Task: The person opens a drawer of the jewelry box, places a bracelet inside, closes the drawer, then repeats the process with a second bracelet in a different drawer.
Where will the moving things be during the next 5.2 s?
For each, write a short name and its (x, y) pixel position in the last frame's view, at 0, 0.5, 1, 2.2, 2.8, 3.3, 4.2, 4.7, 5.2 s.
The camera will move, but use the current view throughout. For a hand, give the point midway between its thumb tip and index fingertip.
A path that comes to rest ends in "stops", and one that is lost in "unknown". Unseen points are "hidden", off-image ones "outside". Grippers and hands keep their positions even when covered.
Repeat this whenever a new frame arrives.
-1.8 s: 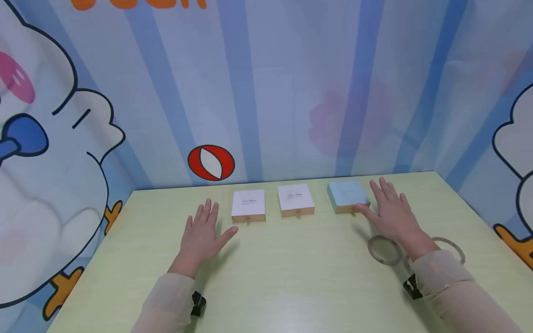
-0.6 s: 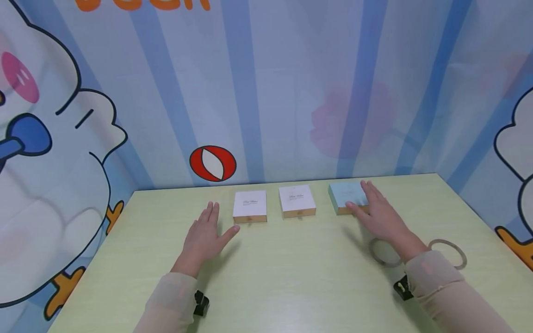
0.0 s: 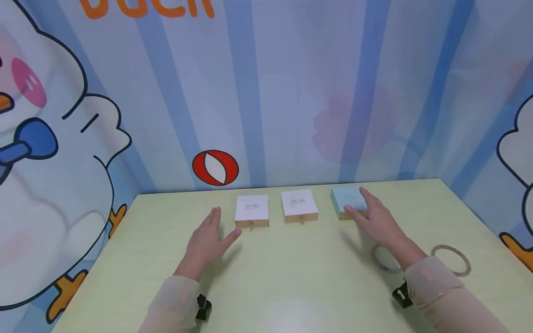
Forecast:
right hand: (346, 194) (338, 193) (331, 194) (317, 199) (312, 203) (307, 205) (302, 208) (296, 209) (288, 211)

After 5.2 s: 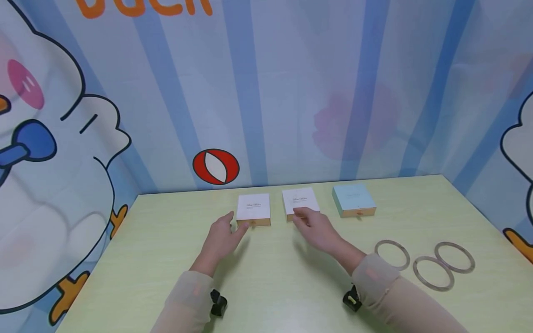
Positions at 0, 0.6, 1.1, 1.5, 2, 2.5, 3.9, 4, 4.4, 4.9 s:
white jewelry box with drawer: (254, 209) (254, 209) (254, 209) (254, 209) (254, 209) (254, 209) (259, 218) (260, 219) (261, 222) (263, 223)
left hand: (242, 213) (243, 213) (242, 213) (244, 212) (248, 212) (248, 214) (247, 222) stops
right hand: (290, 209) (284, 212) (279, 213) (275, 215) (270, 213) (267, 214) (273, 221) stops

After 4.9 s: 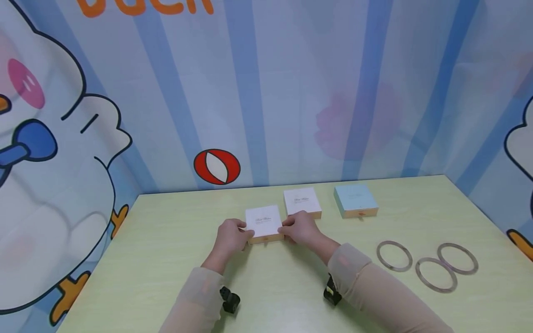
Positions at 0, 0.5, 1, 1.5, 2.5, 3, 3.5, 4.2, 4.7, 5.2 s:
white jewelry box with drawer: (264, 224) (266, 226) (267, 229) (269, 232) (272, 238) (274, 240) stops
left hand: (251, 224) (254, 228) (255, 225) (255, 224) (258, 227) (261, 227) stops
right hand: (277, 224) (280, 226) (282, 228) (283, 231) (287, 235) (289, 236) (291, 238) (294, 240) (294, 241) (285, 251)

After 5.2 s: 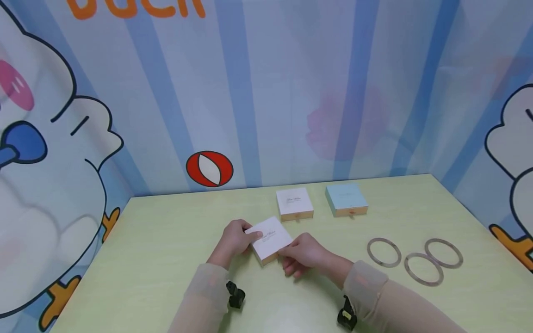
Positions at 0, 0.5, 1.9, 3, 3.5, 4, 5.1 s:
right hand: (278, 250) (277, 253) (280, 258) (281, 259) (281, 261) (283, 262) (284, 266)

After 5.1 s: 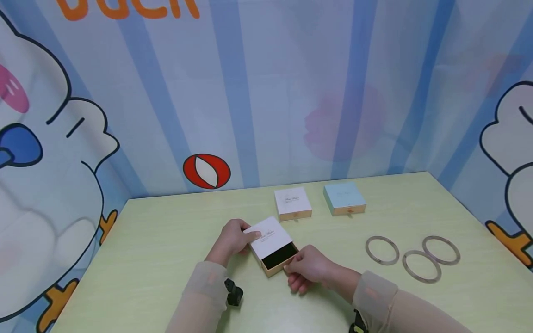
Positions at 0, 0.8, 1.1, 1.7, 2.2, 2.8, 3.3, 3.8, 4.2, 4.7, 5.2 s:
right hand: (283, 265) (285, 268) (286, 269) (288, 271) (289, 273) (289, 274) stops

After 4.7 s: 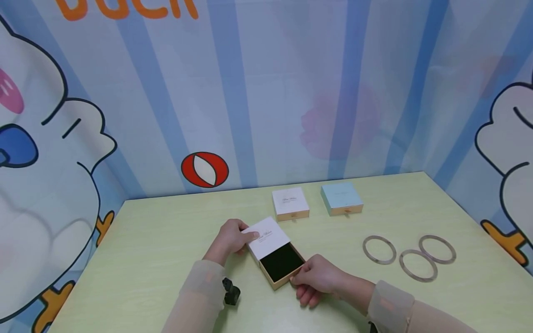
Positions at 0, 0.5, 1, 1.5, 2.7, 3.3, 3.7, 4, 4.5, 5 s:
right hand: (290, 277) (291, 276) (290, 275) (291, 274) (301, 266) (306, 263) (313, 260) (315, 259) (318, 257) (324, 253)

